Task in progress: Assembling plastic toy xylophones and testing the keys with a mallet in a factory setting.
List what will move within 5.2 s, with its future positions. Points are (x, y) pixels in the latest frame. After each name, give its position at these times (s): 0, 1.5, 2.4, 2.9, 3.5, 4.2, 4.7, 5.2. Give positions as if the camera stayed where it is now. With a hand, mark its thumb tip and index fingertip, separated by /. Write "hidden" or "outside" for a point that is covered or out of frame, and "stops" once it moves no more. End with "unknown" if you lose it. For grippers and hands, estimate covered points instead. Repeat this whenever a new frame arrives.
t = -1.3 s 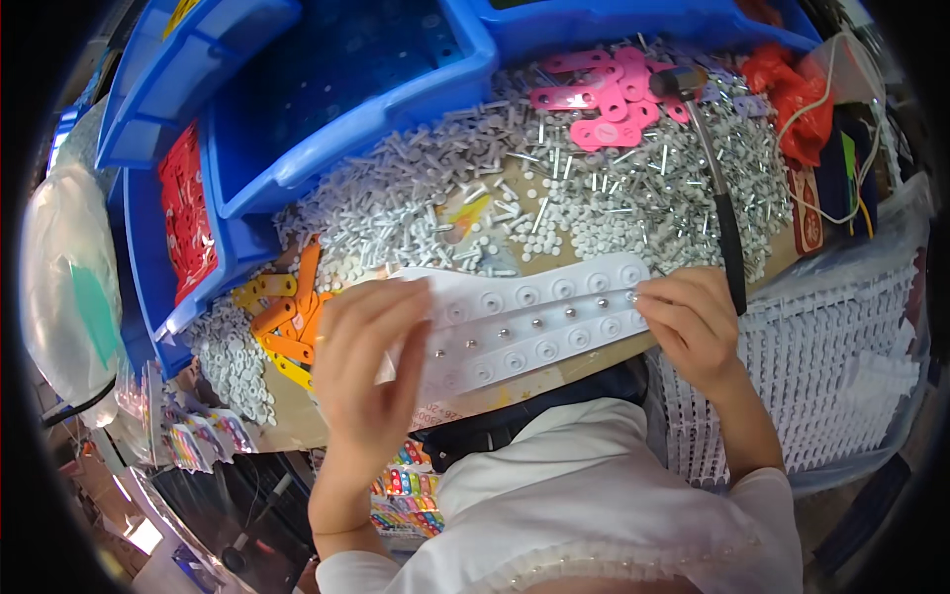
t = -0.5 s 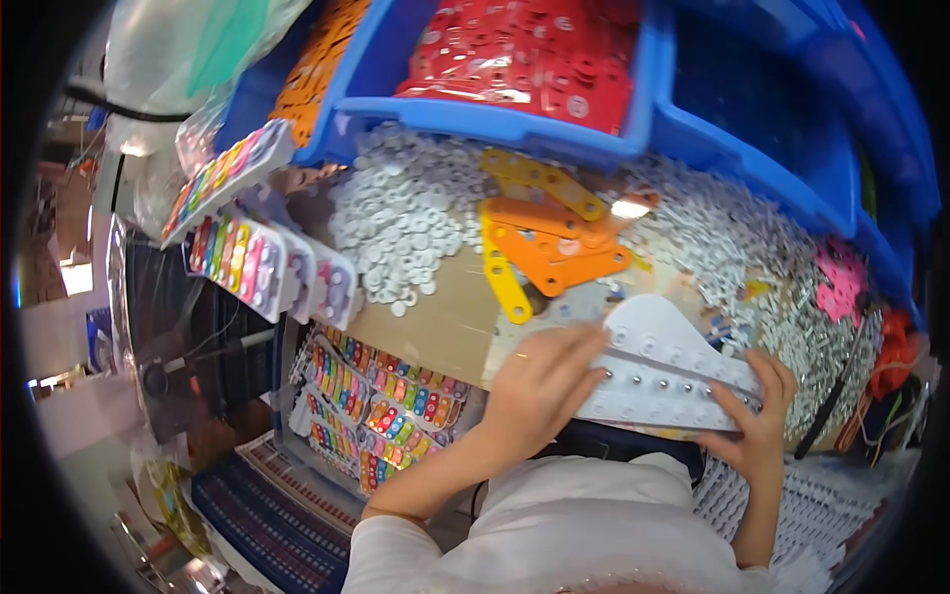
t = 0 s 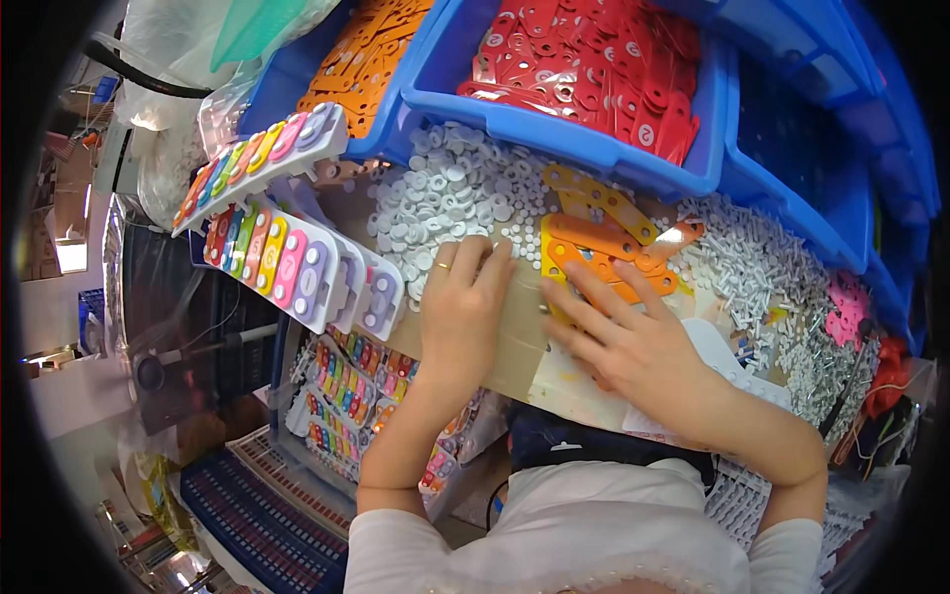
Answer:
white plastic washer: hidden (658, 326) (665, 360) stops
white plastic washer: hidden (732, 351) (686, 366) stops
left hand: (506, 268)/(507, 248) (632, 340)/(653, 317) (613, 378)/(644, 360) (645, 367)/(667, 341) (588, 307)/(600, 288) (612, 440)/(642, 433) (616, 432)/(634, 414) (492, 321)/(492, 300)
right hand: (597, 358)/(558, 327) (718, 364)/(727, 350) (674, 390)/(685, 370) (710, 333)/(719, 320) (772, 285)/(778, 274) (658, 430)/(665, 422) (658, 445)/(661, 431) (668, 430)/(669, 409)

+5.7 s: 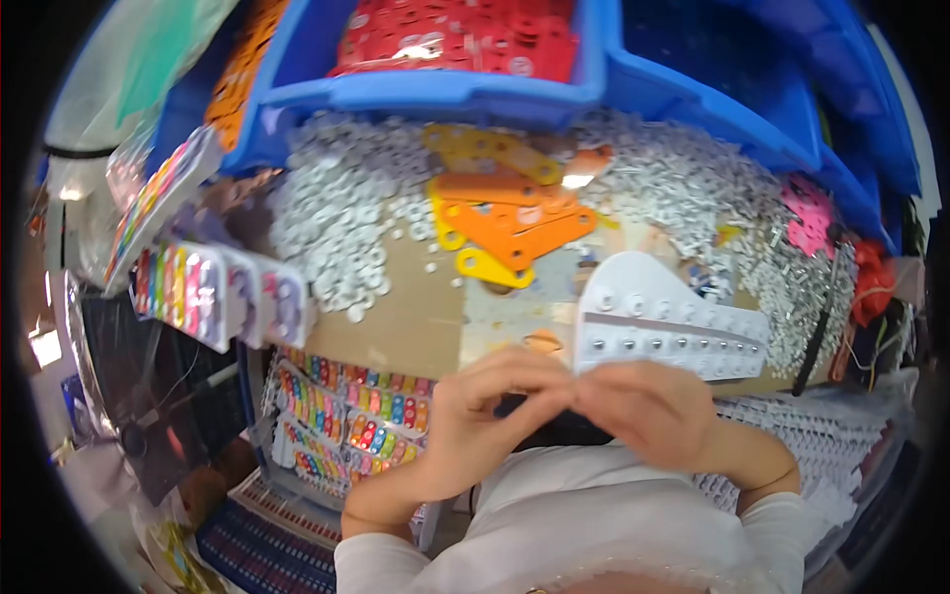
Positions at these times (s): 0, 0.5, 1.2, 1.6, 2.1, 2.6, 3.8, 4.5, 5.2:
white plastic washer: hidden hidden hidden hidden hidden (417, 287) (643, 376) hidden hidden
left hand: (564, 401)/(570, 382) (640, 331)/(657, 313) (628, 336)/(657, 311) (480, 323)/(472, 298) (412, 277)/(399, 238) (418, 310)/(405, 290) (600, 393)/(633, 384) (613, 395)/(631, 381) (610, 390)/(626, 373)
right hand: (589, 414)/(584, 387) (687, 335)/(700, 323) (680, 331)/(687, 311) (680, 337)/(687, 316) (520, 286)/(489, 262) (542, 263)/(537, 250) (667, 388)/(676, 374) (652, 398)/(658, 386) (647, 389)/(653, 375)

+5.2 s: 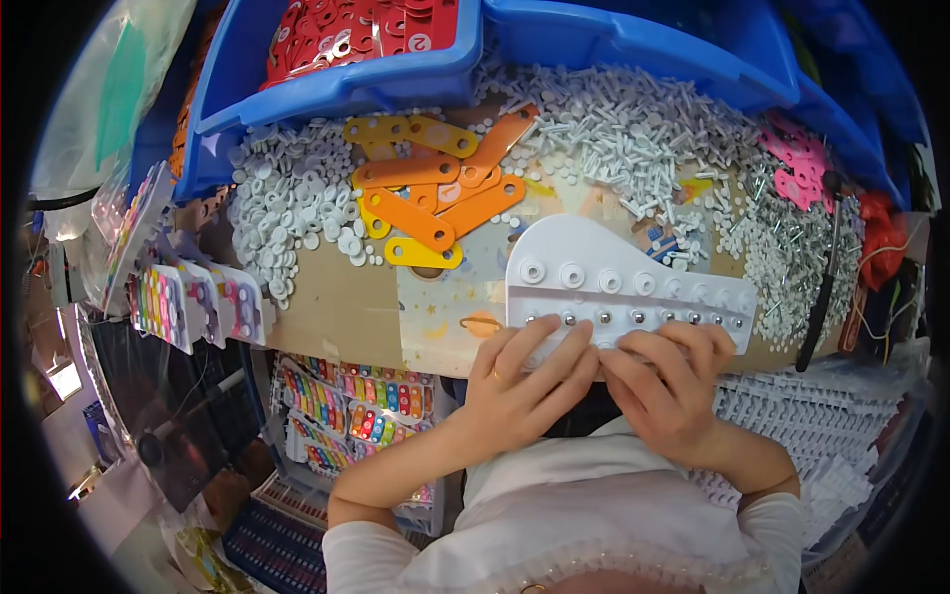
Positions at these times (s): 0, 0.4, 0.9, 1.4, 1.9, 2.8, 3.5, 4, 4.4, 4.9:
white plastic washer: (615, 350) (616, 344) hidden hidden hidden hidden hidden (638, 343) (638, 343) hidden
white plastic washer: hidden hidden hidden hidden hidden hidden hidden hidden (611, 386) (653, 349)
white plastic washer: hidden hidden hidden hidden hidden hidden hidden (643, 220) (705, 327) (678, 347)
left hand: (574, 373)/(586, 355) (578, 376)/(592, 357) (580, 382)/(592, 372) (364, 262)/(356, 241) (362, 238)/(356, 218) (489, 410)/(488, 401) (581, 383)/(593, 364) (580, 353)/(601, 326) (588, 403)/(617, 384) (616, 372)/(653, 351)
right hand: (615, 371)/(614, 357) (625, 358)/(630, 345) (632, 366)/(628, 363) (545, 326)/(515, 312) (406, 243)/(386, 223) (562, 320)/(548, 302) (397, 245)/(382, 242) (679, 249)/(660, 233) (714, 337)/(717, 324) (679, 356)/(690, 342)

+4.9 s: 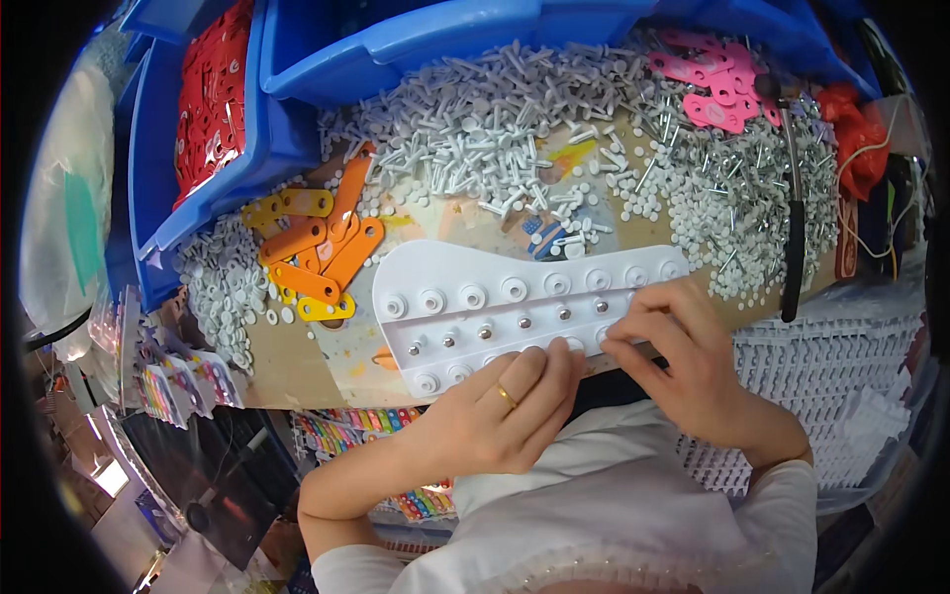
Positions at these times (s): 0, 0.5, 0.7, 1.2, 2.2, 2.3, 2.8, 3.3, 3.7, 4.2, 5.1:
white plastic washer: (606, 337) (579, 338) (573, 340) hidden hidden hidden hidden hidden hidden hidden hidden
white plastic washer: hidden hidden hidden hidden (308, 307) (311, 330) (385, 315) (493, 292) (595, 270) hidden hidden
left hand: (539, 377)/(568, 351) (532, 382)/(561, 356) (513, 352)/(529, 331) (536, 337)/(562, 294) (316, 324)/(304, 316) (316, 343)/(302, 335) (294, 328)/(282, 316) (580, 292)/(590, 274) (556, 330)/(595, 286) (557, 350)/(581, 297) (301, 297)/(290, 274)
right hand: (612, 346)/(617, 330) (597, 362)/(592, 345) (586, 356)/(590, 337) (592, 359)/(576, 337) (357, 309)/(328, 303) (318, 307)/(301, 301) (387, 238)/(376, 221) (651, 282)/(645, 270) (640, 287)/(643, 266) (667, 278)/(673, 261) (402, 335)/(387, 320)

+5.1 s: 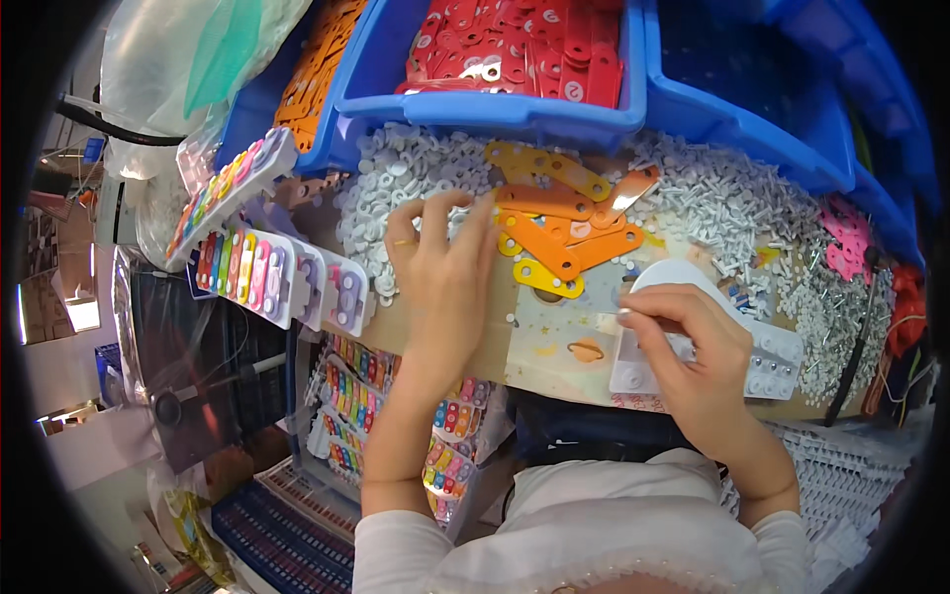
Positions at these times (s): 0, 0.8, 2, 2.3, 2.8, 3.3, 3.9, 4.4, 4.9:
left hand: (505, 254)/(512, 227) (740, 398)/(760, 384) (695, 407)/(718, 402) (461, 213)/(463, 196) (450, 197)/(449, 185) (469, 227)/(467, 214) (717, 395)/(743, 371) (736, 386)/(764, 346) (734, 385)/(772, 349)
right hand: (637, 328)/(638, 311) (768, 391)/(772, 384) (758, 404)/(768, 388) (755, 403)/(765, 384) (657, 401)/(657, 391) (628, 413)/(628, 402) (791, 363)/(797, 358) (771, 361)/(786, 344) (773, 346)/(774, 340)

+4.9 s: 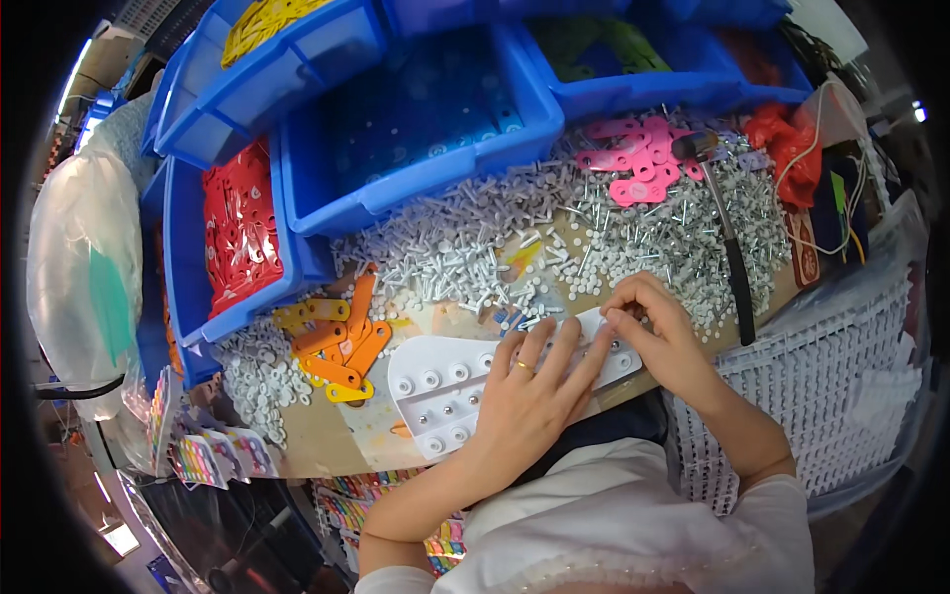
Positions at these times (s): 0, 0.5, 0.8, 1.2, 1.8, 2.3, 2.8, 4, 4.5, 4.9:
white xylophone base: (490, 386) (490, 386) (504, 370) (517, 364) (517, 364) (517, 364) (517, 364) (517, 364) (517, 364) (512, 373)
orange xylophone key number 1: hidden hidden hidden hidden hidden (331, 337) (296, 360) (440, 400) (453, 400) (437, 406)
left hand: (583, 381)/(599, 330) (575, 374)/(597, 327) (411, 363)/(391, 318) (179, 333)/(180, 320) (157, 316)/(159, 304) (353, 385)/(344, 353) (291, 382)/(288, 361) (446, 444)/(449, 425) (471, 448)/(462, 435) (465, 451)/(446, 425)
right hand: (610, 320)/(609, 313) (617, 334)/(614, 317) (611, 396)/(578, 335) (560, 390)/(506, 339) (373, 335)/(348, 327) (278, 273)/(260, 268) (227, 225)/(229, 214) (494, 427)/(483, 406) (493, 439)/(489, 424) (502, 419)/(476, 381)

